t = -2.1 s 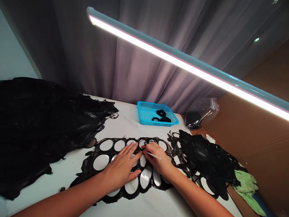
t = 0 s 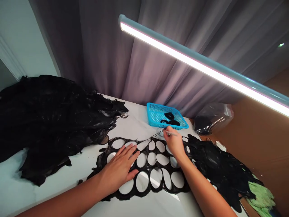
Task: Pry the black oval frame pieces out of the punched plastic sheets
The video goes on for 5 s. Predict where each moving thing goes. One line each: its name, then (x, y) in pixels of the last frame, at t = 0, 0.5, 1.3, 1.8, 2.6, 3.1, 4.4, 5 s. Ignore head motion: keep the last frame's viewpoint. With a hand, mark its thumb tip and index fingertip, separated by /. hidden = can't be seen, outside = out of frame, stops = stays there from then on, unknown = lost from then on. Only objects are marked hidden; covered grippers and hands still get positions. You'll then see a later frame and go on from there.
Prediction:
slim metal prying tool: (172, 133) (160, 152) (153, 176) (185, 148) (161, 195) (165, 193) (143, 194) (164, 152)
black sheet with oval holes: (144, 168) (143, 168) (142, 164) (147, 166) (141, 167) (141, 169) (140, 171) (138, 175)
bunch of black oval frames: hidden (145, 153) (145, 157) (165, 150) (147, 179) (151, 174) (134, 179) (150, 150)
left hand: (137, 170)/(142, 154) (135, 184)/(141, 169) (132, 190)/(141, 172) (130, 191)/(140, 178) (130, 213)/(141, 199) (129, 214)/(141, 203) outside/(124, 204) outside/(122, 206)
right hand: (163, 134)/(164, 138) (146, 158)/(151, 160) (142, 172)/(144, 178) (168, 148)/(173, 154) (146, 197)/(152, 201) (158, 176)/(158, 184) (128, 198)/(132, 204) (148, 152)/(153, 158)

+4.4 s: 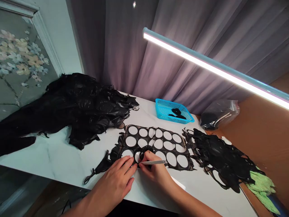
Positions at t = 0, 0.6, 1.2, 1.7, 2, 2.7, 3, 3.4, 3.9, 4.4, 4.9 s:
slim metal prying tool: (154, 162) (171, 133) (139, 161) (134, 186) (166, 123) (156, 143) (167, 129) (171, 124) (156, 140) (155, 145) (163, 128)
bunch of black oval frames: (146, 152) (159, 132) (126, 157) (126, 157) (155, 124) (142, 143) (152, 130) (155, 129) (143, 141) (142, 142) (156, 124)
left hand: (131, 175)/(139, 166) (128, 177)/(138, 167) (118, 180)/(125, 165) (117, 179)/(125, 167) (119, 174)/(125, 169) (136, 168)/(142, 156) (136, 168)/(143, 156) (137, 167)/(143, 156) (136, 168)/(143, 156) stops
right hand: (142, 164)/(145, 167) (157, 133)/(161, 138) (128, 165)/(132, 166) (127, 167)/(127, 173) (154, 125)/(157, 129) (145, 145)/(150, 148) (154, 129)/(158, 133) (158, 125)/(163, 128) (144, 144)/(150, 146) (143, 147)/(149, 150) (157, 129)/(160, 133)

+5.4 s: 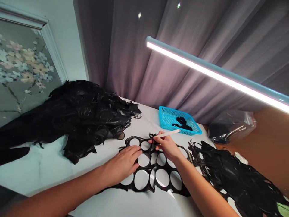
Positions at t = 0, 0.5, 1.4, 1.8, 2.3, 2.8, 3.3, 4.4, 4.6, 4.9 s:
slim metal prying tool: (167, 134) (157, 146) (171, 124) (147, 134) (143, 143) (139, 155) (156, 131) (148, 144) (143, 154) (141, 160)
bunch of black oval frames: (153, 139) (147, 144) (157, 126) (133, 141) (131, 142) (132, 142) (142, 138) (140, 141) (135, 151) (133, 152)
left hand: (137, 164)/(144, 155) (136, 168)/(141, 152) (136, 168)/(141, 154) (129, 166)/(133, 157) (130, 168)/(133, 158) (129, 168)/(133, 159) (126, 157)/(133, 154) (122, 166)/(129, 165) (118, 175)/(129, 166) (118, 175)/(129, 166)
right hand: (152, 137)/(158, 139) (145, 149)/(149, 152) (158, 126)/(161, 129) (135, 139)/(140, 141) (133, 147)/(137, 150) (134, 149)/(135, 153) (145, 134)/(149, 136) (136, 150)/(140, 152) (132, 162)/(136, 164) (131, 163)/(135, 166)

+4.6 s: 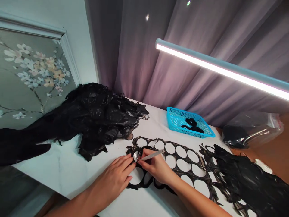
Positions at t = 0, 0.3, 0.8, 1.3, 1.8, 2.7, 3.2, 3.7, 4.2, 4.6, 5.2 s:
slim metal prying tool: (152, 155) (150, 160) (179, 132) (180, 140) (166, 136) (228, 148) (225, 151) (226, 150) (228, 150) (224, 182) (242, 185)
black sheet with oval holes: (163, 166) (163, 166) (160, 167) (157, 165) (157, 165) (180, 162) stops
bunch of black oval frames: (144, 151) (142, 152) (171, 128) (167, 142) (153, 139) (210, 149) (207, 145) (209, 143) (208, 143) (199, 138) (194, 139)
left hand: (128, 173)/(138, 165) (128, 174)/(138, 165) (130, 173)/(137, 169) (135, 142)/(137, 144) (146, 135)/(150, 135) (200, 149)/(199, 139) (198, 143)/(193, 137) (193, 130)/(198, 137) (198, 145)/(197, 139) (196, 138)/(194, 136) (189, 133)/(194, 132)
right hand: (141, 161)/(145, 164) (140, 162)/(144, 166) (167, 133)/(170, 138) (169, 139)/(172, 141) (154, 139)/(156, 141) (218, 147)/(215, 148) (213, 149)/(212, 150) (215, 148)/(214, 149) (217, 148)/(216, 152) (200, 166)/(200, 168) (207, 165)/(208, 168)

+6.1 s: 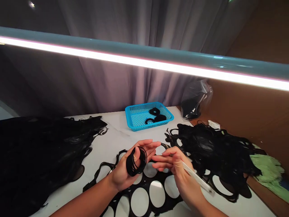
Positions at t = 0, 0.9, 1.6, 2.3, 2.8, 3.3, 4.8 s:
slim metal prying tool: (195, 177) (165, 158) (152, 108) (152, 147) (229, 119) hidden hidden
black sheet with oval holes: (142, 184) (142, 184) (142, 169) (144, 191) (212, 155) hidden hidden
bunch of black oval frames: (136, 161) (147, 163) (144, 119) (149, 122) stops
left hand: (139, 145)/(151, 142) (154, 161)/(155, 143) (140, 157)/(147, 153) (153, 152)/(150, 159) (104, 142)/(105, 145) (31, 158)/(32, 159) outside
right hand: (174, 152)/(163, 158) (152, 160)/(151, 156) (144, 116)/(144, 115) (144, 176)/(156, 165) (216, 135)/(231, 135) (182, 178)/(167, 169) unknown

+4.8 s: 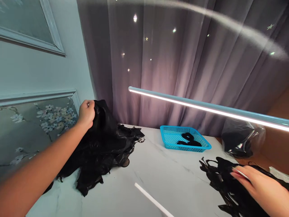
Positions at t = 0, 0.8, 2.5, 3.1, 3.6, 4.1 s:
slim metal prying tool: hidden hidden (230, 170) outside hidden hidden
black sheet with filmed ovals: (100, 124) (165, 180) (196, 205) outside (168, 194) (161, 184)
left hand: (100, 102)/(100, 103) (150, 203)/(161, 185) unknown

